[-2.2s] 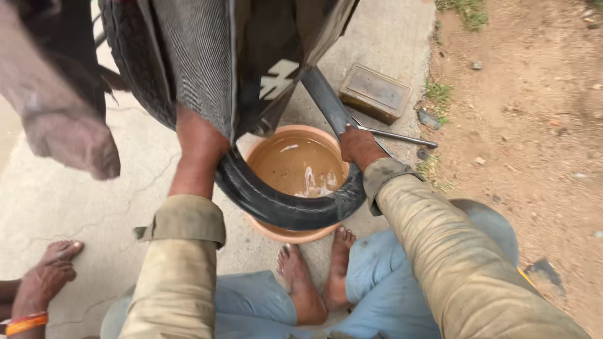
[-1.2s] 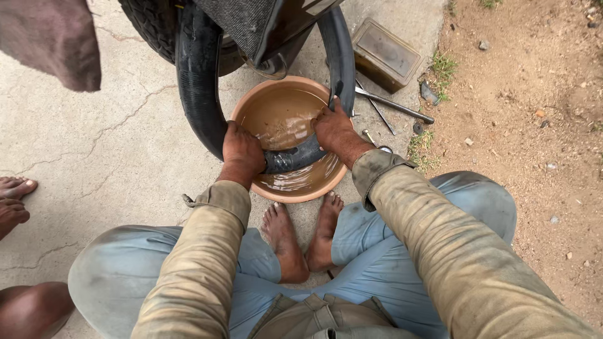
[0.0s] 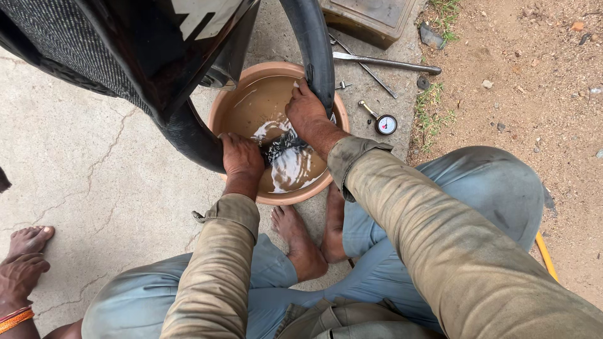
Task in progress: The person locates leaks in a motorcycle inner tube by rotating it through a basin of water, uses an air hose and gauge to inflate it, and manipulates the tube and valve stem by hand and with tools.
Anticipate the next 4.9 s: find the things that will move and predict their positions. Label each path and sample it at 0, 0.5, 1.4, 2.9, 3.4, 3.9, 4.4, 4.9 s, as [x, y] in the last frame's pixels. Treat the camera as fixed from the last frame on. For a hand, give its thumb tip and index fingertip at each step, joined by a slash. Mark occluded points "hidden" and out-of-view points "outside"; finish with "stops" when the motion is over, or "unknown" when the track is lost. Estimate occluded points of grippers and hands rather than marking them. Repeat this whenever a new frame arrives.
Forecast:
black rubber inner tube: [281, 147] [282, 145] [279, 154] [299, 126] [279, 157] [283, 151] [283, 142] [282, 138]
left hand: [253, 150]/[243, 145] [253, 152]/[241, 144] [249, 160]/[234, 135] outside [185, 58]/[164, 21] [239, 147]/[221, 122] [243, 131]/[233, 120] [250, 126]/[242, 120]
right hand: [303, 119]/[299, 109] [301, 118]/[297, 108] [292, 109]/[283, 90] [335, 82]/[327, 68] [327, 110]/[328, 98] [323, 129]/[318, 117] [317, 124]/[313, 114] [312, 121]/[311, 116]

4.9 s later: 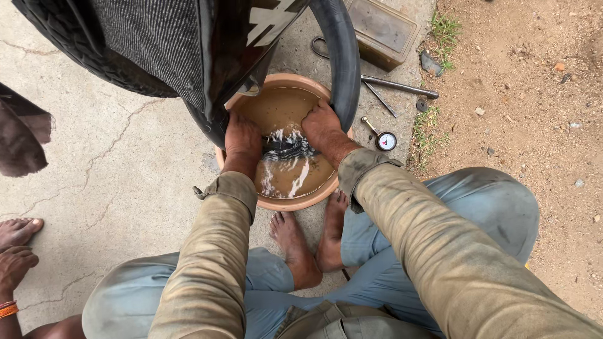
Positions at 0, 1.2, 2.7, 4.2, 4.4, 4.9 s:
black rubber inner tube: [285, 148] [282, 155] [305, 144] [284, 153] [285, 151] [284, 146]
left hand: [253, 133]/[246, 127] [248, 141]/[237, 127] [227, 15]/outside [244, 136]/[236, 125] [251, 132]/[245, 126] [256, 128]/[248, 120]
right hand: [316, 134]/[315, 129] [313, 136]/[311, 132] [361, 119]/[362, 111] [317, 134]/[316, 127] stops

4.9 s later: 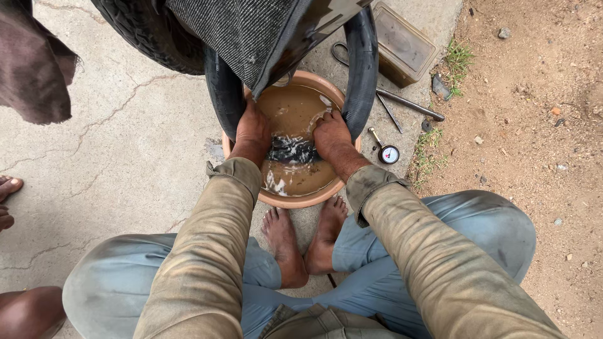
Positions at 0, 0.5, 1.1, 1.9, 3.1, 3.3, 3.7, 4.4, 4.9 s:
black rubber inner tube: [292, 150] [292, 151] [291, 153] [290, 151] [283, 161] [287, 165] [295, 165] [293, 175] [289, 164]
left hand: [268, 128]/[260, 119] [266, 128]/[258, 122] [254, 123]/[246, 115] [140, 34]/[127, 12] [253, 125]/[180, 100] [247, 129]/[187, 104] [255, 116]/[232, 95] [228, 46]/[200, 3] [250, 157]/[232, 122]
right hand: [324, 140]/[324, 135] [323, 141]/[323, 135] [322, 137]/[321, 134] [322, 142]/[319, 134] [322, 152]/[320, 140] [318, 122]/[315, 100] [349, 69]/[346, 47] [354, 121]/[356, 108] [337, 147]/[336, 136]

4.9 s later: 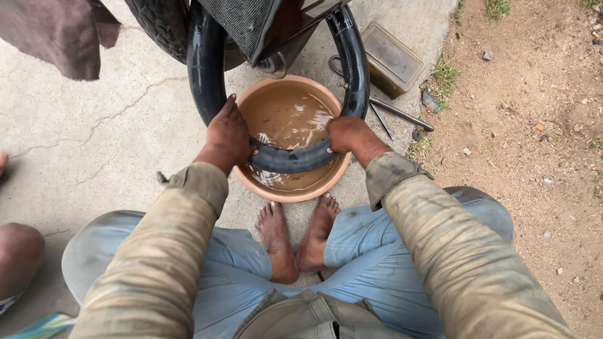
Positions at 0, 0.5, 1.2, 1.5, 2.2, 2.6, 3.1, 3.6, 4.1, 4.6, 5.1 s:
black rubber inner tube: [290, 160] [291, 152] [291, 154] [290, 155] [290, 149] [290, 156] [300, 162] [297, 155] [286, 162] [294, 154] [295, 148]
left hand: [254, 151]/[239, 118] [260, 134]/[254, 126] [266, 133]/[259, 128] [266, 133]/[260, 128] [266, 136]/[259, 129] [263, 139]/[261, 120] [270, 148]/[237, 124] [261, 57]/[244, 41] [250, 123]/[235, 78] [258, 136]/[250, 126] [263, 132]/[257, 124]
right hand: [336, 147]/[335, 138] [326, 144]/[326, 129] [320, 140]/[320, 136] [318, 139]/[319, 136] [318, 138]/[319, 133] [317, 140]/[316, 134] [360, 71]/[353, 36] [350, 111]/[346, 96] [334, 127]/[337, 106] [329, 138]/[330, 131] [323, 128]/[321, 124]

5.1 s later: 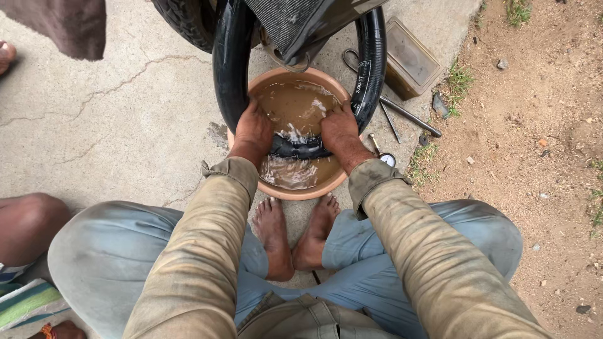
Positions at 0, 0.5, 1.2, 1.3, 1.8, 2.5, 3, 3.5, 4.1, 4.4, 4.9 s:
black rubber inner tube: [297, 148] [295, 145] [295, 145] [296, 145] [296, 146] [298, 151] [294, 155] [297, 158] [298, 155] [294, 150] [242, 157]
small metal valve key: hidden hidden hidden hidden hidden hidden [365, 119] [365, 119] [370, 119] [352, 122] [319, 127]
left hand: [266, 128]/[259, 118] [269, 128]/[262, 118] [269, 130]/[261, 120] [269, 130]/[261, 120] [269, 131]/[262, 117] [278, 152]/[270, 134] [281, 168]/[297, 149] [282, 173]/[281, 134] [288, 168]/[281, 132] [278, 155]/[274, 133] [282, 152]/[278, 140]
right hand: [328, 130]/[326, 125] [325, 129]/[323, 126] [326, 132]/[323, 128] [326, 133]/[323, 128] [325, 135]/[323, 128] [330, 141]/[324, 132] [312, 145]/[307, 133] [383, 117]/[382, 111] [369, 123]/[377, 120] [344, 128]/[354, 128] [317, 159]/[309, 156]

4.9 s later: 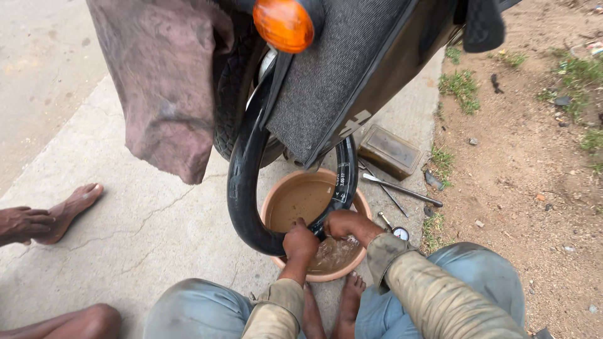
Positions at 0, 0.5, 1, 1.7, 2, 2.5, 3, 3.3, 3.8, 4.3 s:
small metal valve key: [334, 208] [307, 217] [305, 216] [301, 215] [299, 212] [299, 214] [298, 215] [300, 215] stops
left hand: [308, 234]/[302, 224] [306, 223]/[309, 222] [304, 221]/[303, 220] [310, 222]/[302, 216] [311, 221]/[294, 211] [307, 223]/[300, 215] [304, 226]/[298, 214] [306, 221]/[301, 214] [308, 219]/[303, 221] [305, 218]/[306, 220]
right hand: [338, 236]/[330, 234] [306, 210]/[306, 208] [304, 208]/[305, 208] [303, 213]/[306, 209] [302, 212]/[306, 207] [302, 215]/[302, 209] [301, 215]/[302, 211] [302, 211]/[302, 207] [305, 212]/[304, 206] [309, 216]/[302, 207]

